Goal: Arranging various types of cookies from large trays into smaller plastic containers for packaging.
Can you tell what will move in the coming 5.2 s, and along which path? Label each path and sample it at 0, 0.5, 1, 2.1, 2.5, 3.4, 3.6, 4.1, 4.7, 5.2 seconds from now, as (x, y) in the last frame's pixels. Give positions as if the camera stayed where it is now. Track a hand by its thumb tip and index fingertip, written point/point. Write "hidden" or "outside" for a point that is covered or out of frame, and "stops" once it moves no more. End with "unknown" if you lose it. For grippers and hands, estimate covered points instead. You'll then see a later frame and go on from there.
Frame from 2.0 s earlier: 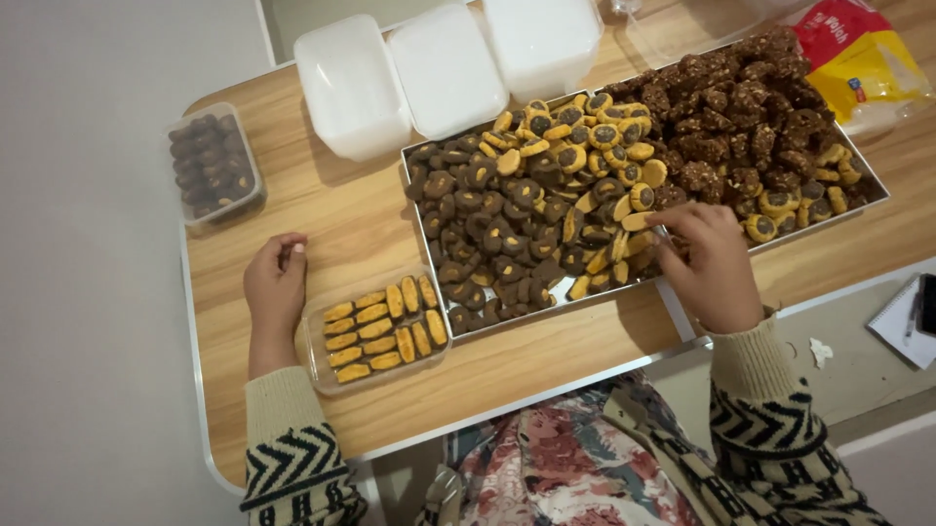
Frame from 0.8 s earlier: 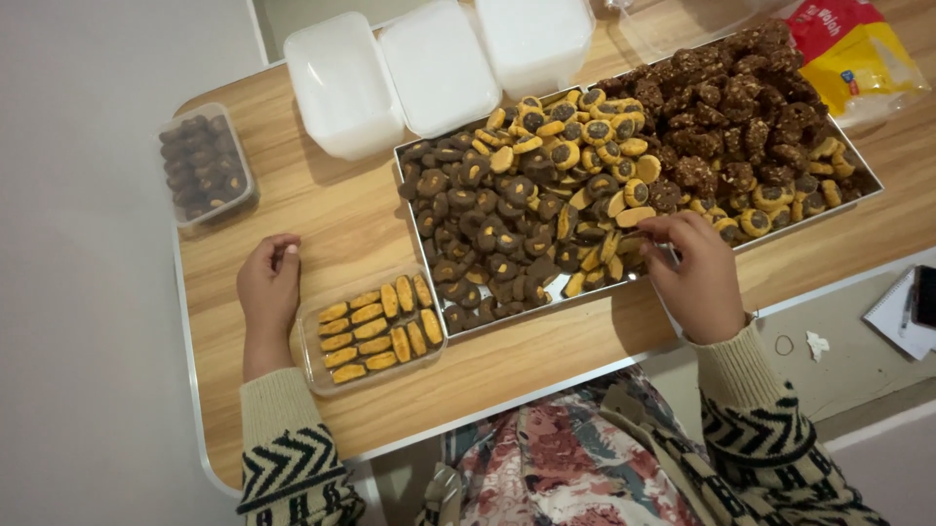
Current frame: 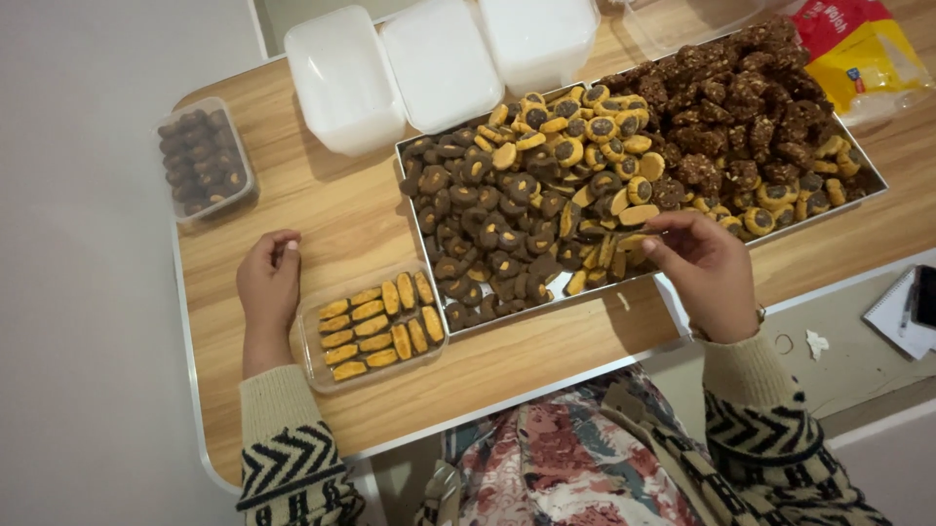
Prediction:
oblong yellow chocolate-topped cookie: (636, 243) (620, 246) (493, 274) (364, 287) (364, 285) (355, 287) (357, 287) stops
right hand: (638, 246)/(649, 222) (635, 259)/(636, 235) (509, 286)/(508, 262) (374, 285)/(375, 279) (370, 279)/(371, 272) (363, 276)/(367, 278) (367, 275)/(372, 275) (400, 278)/(405, 262) (652, 241)/(657, 238) (599, 240)/(601, 223)

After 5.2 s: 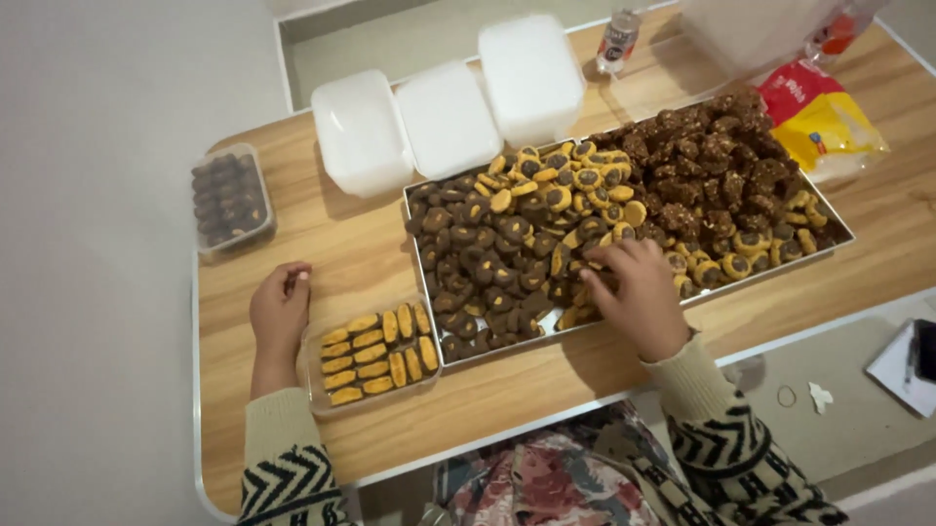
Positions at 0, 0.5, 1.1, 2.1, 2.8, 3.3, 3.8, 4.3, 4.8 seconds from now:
oblong yellow chocolate-topped cookie: (559, 259) (557, 263) (566, 274) (365, 331) (360, 332) (363, 339) stops
right hand: (583, 276)/(585, 259) (557, 284)/(551, 246) (571, 289)/(574, 271) (381, 343)/(375, 317) (374, 338)/(371, 315) (419, 284)/(421, 280) (631, 243)/(621, 232) (629, 270)/(625, 250) (625, 266)/(620, 262)

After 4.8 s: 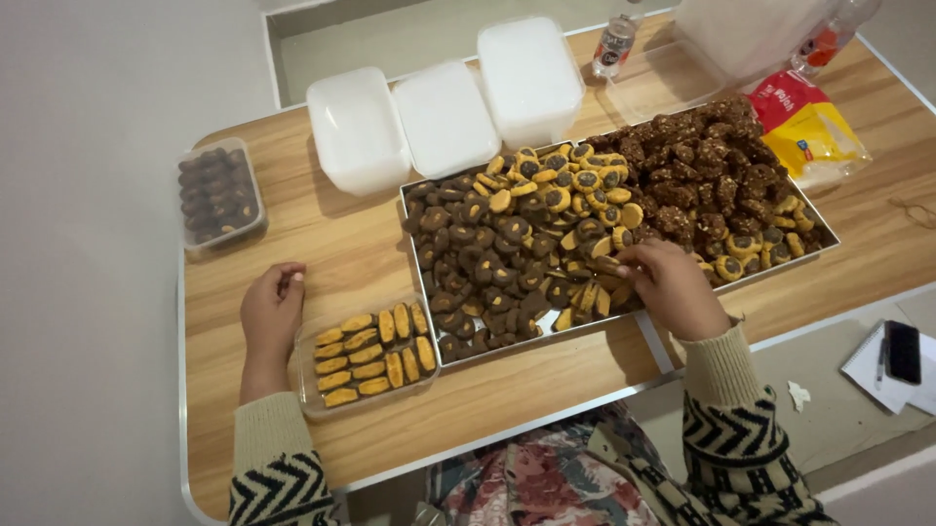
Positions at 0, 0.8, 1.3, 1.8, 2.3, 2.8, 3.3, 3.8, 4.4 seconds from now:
flat oval yellow cookie: (610, 266) (589, 267) (589, 267) (589, 267) (589, 267) hidden hidden hidden hidden
oval yellow cookie: (601, 245) (601, 245) (601, 245) (603, 247) (583, 254) (580, 257) stops
oblong yellow chocolate-topped cookie: hidden (587, 299) (587, 299) (587, 299) (587, 299) (587, 299) (587, 301) (591, 254) (596, 252)
right hand: (622, 268)/(616, 263) (625, 286)/(626, 282) (610, 289)/(613, 281) (597, 257)/(604, 243) (597, 263)/(594, 254) (589, 272)/(583, 250) (586, 305)/(595, 287) (580, 269)/(597, 263) (599, 267)/(599, 242)

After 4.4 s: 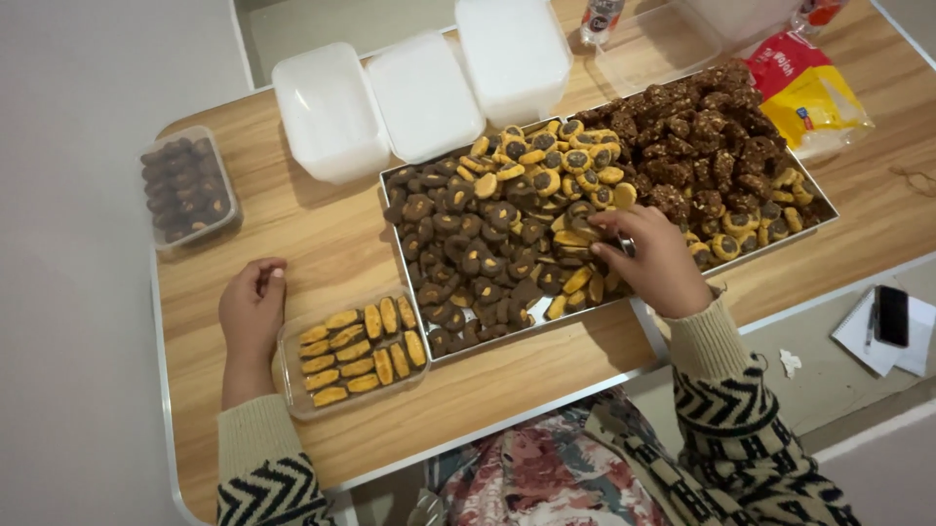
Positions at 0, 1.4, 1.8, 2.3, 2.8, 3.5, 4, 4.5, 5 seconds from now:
oblong yellow chocolate-topped cookie: (589, 234) (349, 342) (351, 351) stops
right hand: (592, 249)/(592, 223) (364, 344)/(366, 328) (370, 348)/(375, 323) (597, 248)/(606, 237) (579, 281)/(584, 243) (584, 245)/(582, 231) (576, 255)/(580, 222) (586, 235)/(593, 221) (613, 252)/(612, 238)

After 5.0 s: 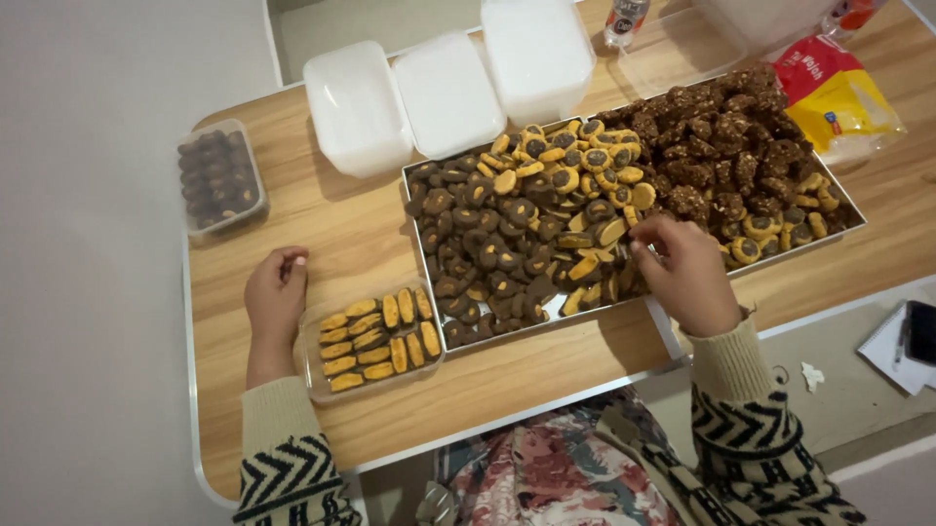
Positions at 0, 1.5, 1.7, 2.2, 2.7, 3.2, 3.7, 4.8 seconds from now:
right hand: (630, 251)/(630, 238) (583, 297)/(583, 275) (578, 307)/(577, 279) (627, 272)/(621, 261) (623, 295)/(617, 270) (626, 259)/(620, 240) (624, 275)/(614, 259) (633, 270)/(630, 267)

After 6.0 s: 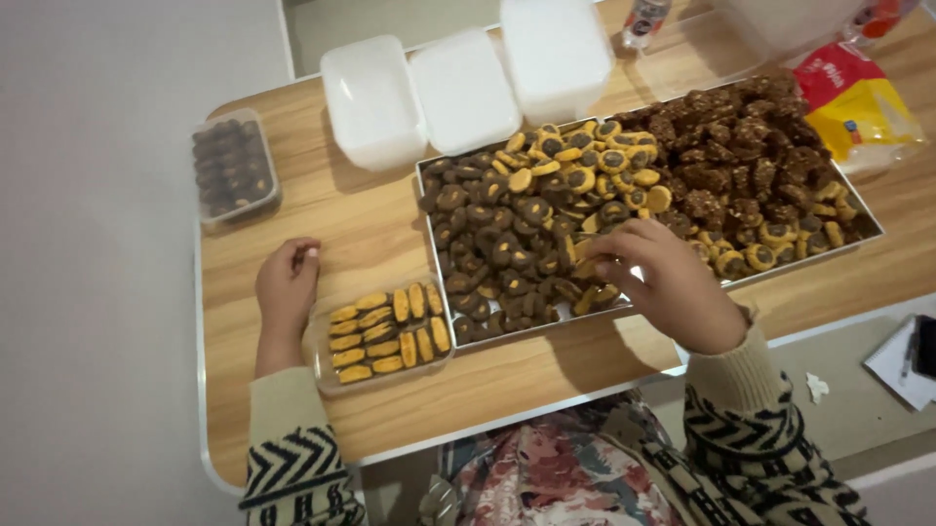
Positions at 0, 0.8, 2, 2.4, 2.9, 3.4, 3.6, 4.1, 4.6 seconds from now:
oblong yellow chocolate-topped cookie: (585, 251) (516, 274) (395, 336) (393, 337) (380, 344) stops
oblong yellow chocolate-topped cookie: hidden hidden hidden hidden hidden (605, 288) (605, 288) (579, 290) (543, 298)
right hand: (593, 264)/(582, 254) (527, 271)/(529, 257) (402, 350)/(401, 332) (401, 351)/(403, 333) (494, 286)/(504, 277) (618, 269)/(617, 264) (609, 263)/(611, 251) (565, 301)/(563, 273) (547, 307)/(545, 270)

